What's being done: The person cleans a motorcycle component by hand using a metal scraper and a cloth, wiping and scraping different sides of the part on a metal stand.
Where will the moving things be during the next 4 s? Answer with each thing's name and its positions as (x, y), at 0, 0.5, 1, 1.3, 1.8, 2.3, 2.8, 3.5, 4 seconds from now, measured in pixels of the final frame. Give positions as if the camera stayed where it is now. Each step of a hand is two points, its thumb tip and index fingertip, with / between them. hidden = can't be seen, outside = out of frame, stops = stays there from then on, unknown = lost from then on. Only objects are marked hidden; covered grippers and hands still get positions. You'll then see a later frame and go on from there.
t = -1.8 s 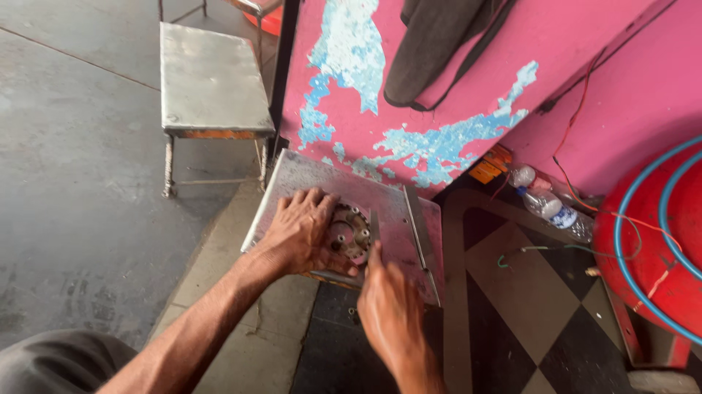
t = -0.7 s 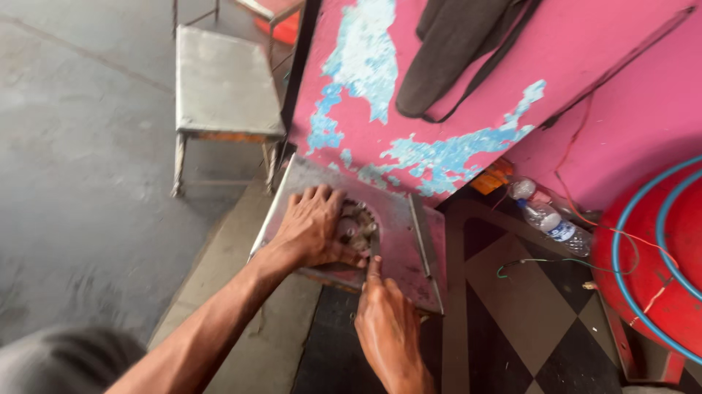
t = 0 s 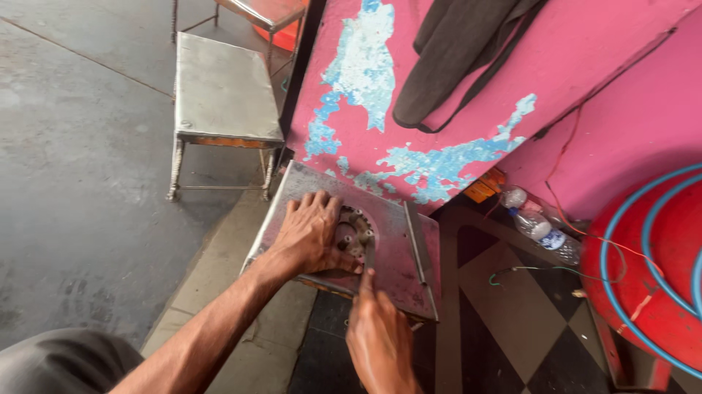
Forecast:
flat metal scraper: (370, 260) (372, 260) (382, 247) (377, 255) (379, 248) (378, 255) (377, 245) (376, 245) (372, 258)
right hand: (362, 295)/(373, 264) (366, 300)/(378, 271) (378, 285)/(385, 259) (372, 297)/(382, 265) (369, 285)/(379, 258) (369, 295)/(379, 265) (368, 281)/(380, 254) (371, 280)/(380, 254) (362, 292)/(374, 263)

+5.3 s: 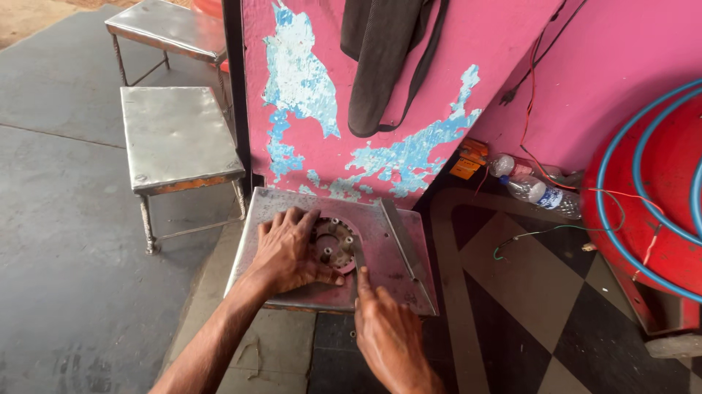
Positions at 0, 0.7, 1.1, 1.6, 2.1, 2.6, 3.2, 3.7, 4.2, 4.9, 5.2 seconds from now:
round toothed metal clutch plate: (332, 245) (333, 247) (329, 248) (330, 246) (324, 254) (326, 250) (324, 248) stops
flat metal scraper: (360, 258) (360, 250) (356, 252) (354, 265) (349, 254) (390, 285) (353, 270) (351, 253) (345, 276) (345, 268) (342, 267)
left hand: (340, 286)/(319, 207) (340, 289)/(319, 209) (337, 292)/(313, 209) (332, 290)/(312, 210) (332, 296)/(314, 218) (326, 294)/(314, 201) (335, 284)/(315, 225) (335, 284)/(316, 232) (335, 281)/(313, 228) (331, 281)/(305, 224) (329, 284)/(311, 225)
right hand: (363, 302)/(369, 273) (356, 291)/(363, 259) (347, 291)/(358, 261) (347, 312)/(354, 271) (351, 293)/(356, 260) (389, 315)/(396, 284) (355, 319)/(360, 281) (356, 293)/(360, 259) (341, 313)/(348, 274) (340, 306)/(346, 271) (341, 307)/(344, 269)

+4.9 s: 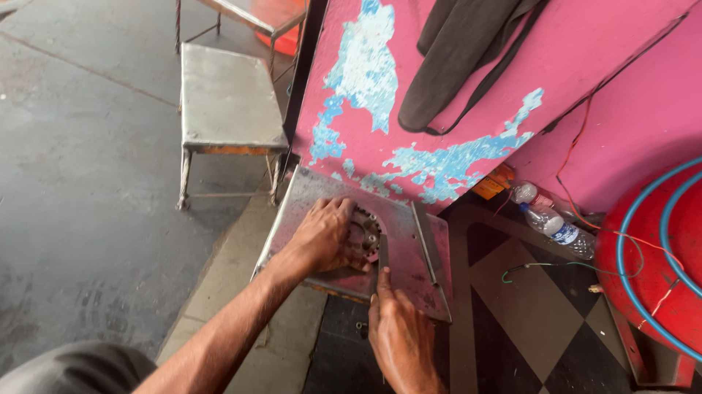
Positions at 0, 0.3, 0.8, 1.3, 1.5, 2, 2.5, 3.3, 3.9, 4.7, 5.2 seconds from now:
flat metal scraper: (384, 258) (380, 256) (403, 271) (384, 247) (384, 234) (382, 239) (383, 244) (394, 248) (378, 239) (380, 259) (394, 263)
right hand: (375, 293)/(384, 261) (375, 293)/(381, 259) (399, 291)/(408, 269) (380, 281)/(388, 256) (379, 267)/(387, 242) (382, 268)/(386, 240) (386, 282)/(388, 256) (388, 273)/(397, 252) (375, 270)/(381, 243) (376, 270)/(386, 244) (404, 287)/(401, 256)

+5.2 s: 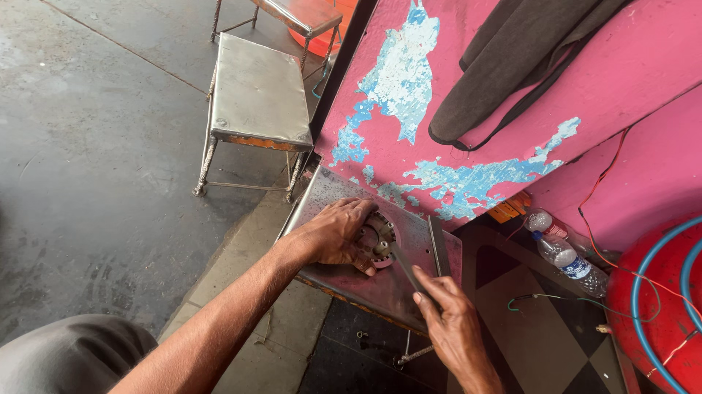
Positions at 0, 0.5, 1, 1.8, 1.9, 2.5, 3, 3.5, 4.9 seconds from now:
flat metal scraper: (407, 269) (396, 262) (381, 239) (400, 249) (393, 249) (390, 255) (389, 248) (394, 258) (386, 249)
left hand: (368, 279)/(373, 217) (370, 278)/(376, 213) (366, 277)/(374, 224) (367, 281)/(373, 203) (381, 289)/(375, 201) (375, 282)/(374, 198) (374, 284)/(377, 201) (374, 275)/(373, 195) (373, 278)/(374, 197)
right hand: (414, 295)/(416, 263) (411, 284)/(400, 257) (405, 279)/(397, 255) (401, 281)/(396, 257) (400, 280)/(398, 256) (396, 289)/(390, 256) (399, 285)/(397, 259) (391, 295)/(392, 262) (393, 290)/(395, 259)

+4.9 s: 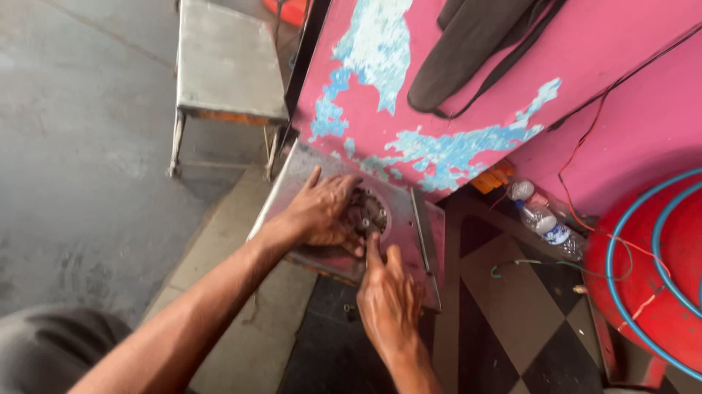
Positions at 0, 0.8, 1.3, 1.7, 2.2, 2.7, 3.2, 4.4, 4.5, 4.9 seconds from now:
flat metal scraper: (373, 228) (377, 236) (374, 235) (372, 236) (376, 227) (376, 242) (373, 224) (401, 242) stops
left hand: (361, 258)/(359, 176) (359, 249)/(356, 167) (362, 261)/(362, 182) (355, 254)/(360, 175) (362, 262)/(368, 178) (359, 255)/(365, 174) (360, 257)/(368, 175) (381, 242)/(361, 168) (384, 242)/(360, 169) (377, 229)/(356, 166)
right hand: (381, 268)/(382, 237) (378, 274)/(376, 239) (378, 274)/(380, 240) (375, 276)/(373, 240) (384, 274)/(384, 236) (379, 282)/(378, 245) (382, 268)/(382, 231) (403, 267)/(405, 242) (400, 266)/(403, 240) (401, 270)/(401, 246)

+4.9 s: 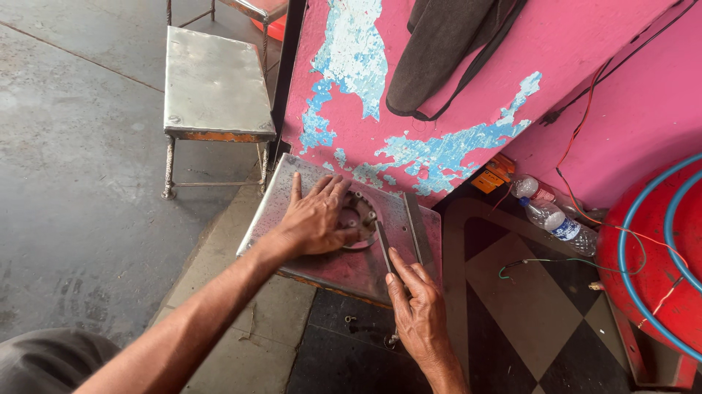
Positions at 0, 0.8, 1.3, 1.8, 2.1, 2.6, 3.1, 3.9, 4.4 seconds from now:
flat metal scraper: (385, 248) (360, 239) (363, 244) (354, 234) (356, 235) (359, 245) (353, 239) stops
left hand: (365, 237)/(342, 175) (348, 271)/(346, 188) (343, 262)/(341, 186) (344, 267)/(344, 192) stops
right hand: (389, 277)/(389, 253) (366, 275)/(368, 248) (366, 281)/(364, 252) (364, 267)/(358, 240) (366, 269)/(365, 243) (364, 281)/(363, 253) (361, 269)/(359, 242) (362, 279)/(361, 248) (364, 272)/(362, 246)

